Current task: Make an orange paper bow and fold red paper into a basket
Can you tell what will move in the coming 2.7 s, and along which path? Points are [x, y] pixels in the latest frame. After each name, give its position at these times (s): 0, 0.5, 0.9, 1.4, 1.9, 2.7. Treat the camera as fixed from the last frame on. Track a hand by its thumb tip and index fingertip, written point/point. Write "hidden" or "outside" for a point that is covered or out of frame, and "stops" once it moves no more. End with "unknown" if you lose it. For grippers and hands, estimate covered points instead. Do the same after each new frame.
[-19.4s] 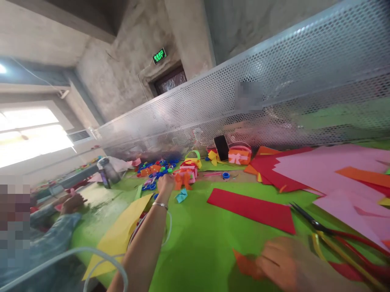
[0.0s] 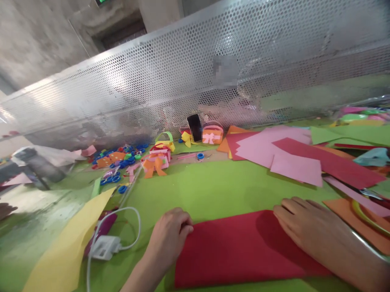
left hand: [186, 228]/[191, 232] [186, 229]/[190, 232] [186, 231]/[202, 233] [213, 241]/[207, 232] [207, 244]/[209, 227] [240, 265]/[251, 240]
right hand: [291, 214]/[285, 226] [287, 207]/[274, 209] [293, 219]/[275, 222] [289, 218]/[278, 219] [279, 252]/[268, 223] [278, 244]/[269, 217]

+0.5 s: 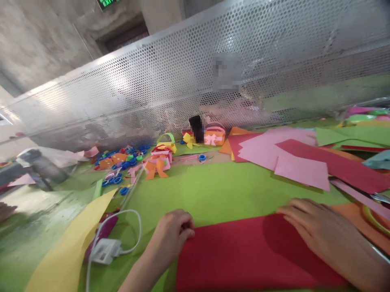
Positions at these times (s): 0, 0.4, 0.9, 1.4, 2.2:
left hand: [187, 233]/[192, 237] [187, 235]/[203, 238] [215, 246]/[208, 236] [209, 249]/[211, 231] [243, 272]/[255, 246]
right hand: [292, 212]/[278, 214] [298, 225]/[280, 227] [294, 223]/[282, 225] [284, 259]/[272, 228] [283, 251]/[273, 223]

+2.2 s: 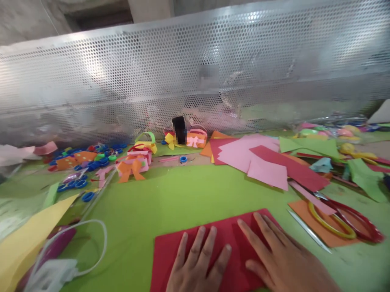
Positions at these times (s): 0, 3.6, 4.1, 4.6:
large red paper sheet: [222, 255] [237, 238] [233, 252] [230, 264]
left hand: [218, 277]/[230, 249] [224, 288]/outside unknown

